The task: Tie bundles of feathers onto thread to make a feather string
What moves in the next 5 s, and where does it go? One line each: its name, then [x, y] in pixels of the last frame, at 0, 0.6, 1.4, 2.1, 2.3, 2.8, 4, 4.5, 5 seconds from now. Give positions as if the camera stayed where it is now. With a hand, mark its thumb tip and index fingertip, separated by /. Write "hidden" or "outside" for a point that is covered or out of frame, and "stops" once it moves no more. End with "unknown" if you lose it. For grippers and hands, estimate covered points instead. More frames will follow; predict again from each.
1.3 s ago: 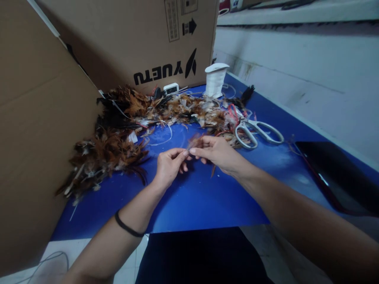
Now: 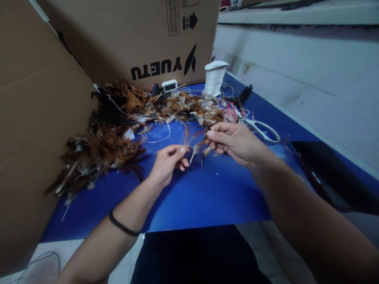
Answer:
small bundle of brown feathers: [186, 140] [193, 143] [198, 143] [199, 144] [200, 143] [183, 134] [189, 139] [192, 141] [193, 142]
left hand: [189, 147]/[188, 151] [191, 151]/[192, 155] [195, 154]/[193, 159] [196, 155]/[194, 160] [194, 153]/[191, 157] [183, 145]/[183, 148] [189, 148]/[187, 153] stops
right hand: [205, 132]/[211, 138] [200, 139]/[203, 137] [194, 144]/[201, 147] [192, 148]/[199, 151] [196, 146]/[200, 150] [205, 153]/[201, 157] [190, 150]/[192, 148] [196, 146]/[195, 148] [196, 146]/[195, 148]

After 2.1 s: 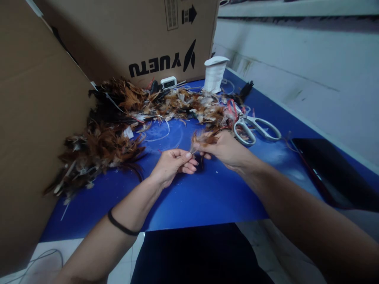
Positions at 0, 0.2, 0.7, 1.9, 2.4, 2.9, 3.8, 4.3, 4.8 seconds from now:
small bundle of brown feathers: [198, 142] [199, 141] [182, 132] [188, 138] [191, 139] [192, 140] [186, 135] [177, 128] [176, 128]
left hand: [195, 153]/[193, 158] [193, 152]/[191, 156] [182, 143]/[182, 146] [188, 147]/[187, 151] [189, 146]/[187, 151] [189, 147]/[189, 152] [184, 144]/[183, 148] [178, 140]/[176, 143] [178, 139]/[176, 143]
right hand: [191, 146]/[198, 150] [196, 144]/[200, 148] [205, 152]/[201, 155] [189, 148]/[191, 146] [196, 144]/[195, 146] [196, 145]/[194, 146] [222, 125]/[219, 127] [230, 145]/[231, 144] unknown

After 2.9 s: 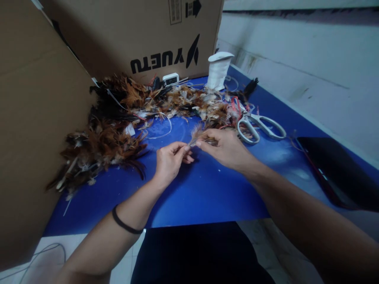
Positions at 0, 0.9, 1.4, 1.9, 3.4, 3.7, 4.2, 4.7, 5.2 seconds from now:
small bundle of brown feathers: [195, 137] [189, 132] [180, 125] [179, 125] [184, 127] stops
left hand: [192, 145]/[191, 149] [187, 141]/[186, 146] [181, 137]/[179, 140] [181, 137]/[179, 140] [187, 141]/[186, 144] stops
right hand: [199, 142]/[197, 144] [226, 123]/[224, 124] [234, 143]/[235, 142] unknown

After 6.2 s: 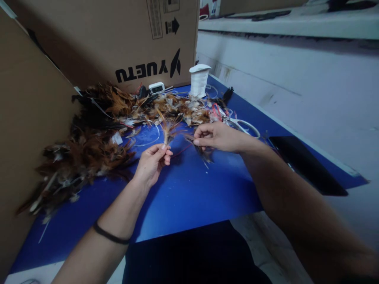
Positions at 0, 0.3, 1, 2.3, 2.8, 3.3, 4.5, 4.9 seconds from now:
small bundle of brown feathers: [167, 133] [166, 133] [170, 134] [182, 152] [182, 153] [171, 135] [162, 130] [163, 129]
loose clump of dark feathers: [203, 151] [194, 158] [190, 162] stops
single brown feather: hidden hidden hidden hidden hidden hidden [187, 139] [183, 146]
left hand: [170, 146]/[169, 148] [170, 146]/[169, 148] [172, 147]/[172, 151] [175, 156]/[177, 157] [172, 156]/[176, 155] [167, 144]/[168, 148] [165, 143]/[165, 145] [165, 143]/[165, 145]
right hand: [193, 143]/[197, 143] [191, 147]/[192, 140] [192, 131]/[195, 130] [180, 147]/[184, 148] [180, 147]/[185, 150] [194, 131]/[194, 135] [188, 152]/[190, 143] [187, 152]/[187, 150]

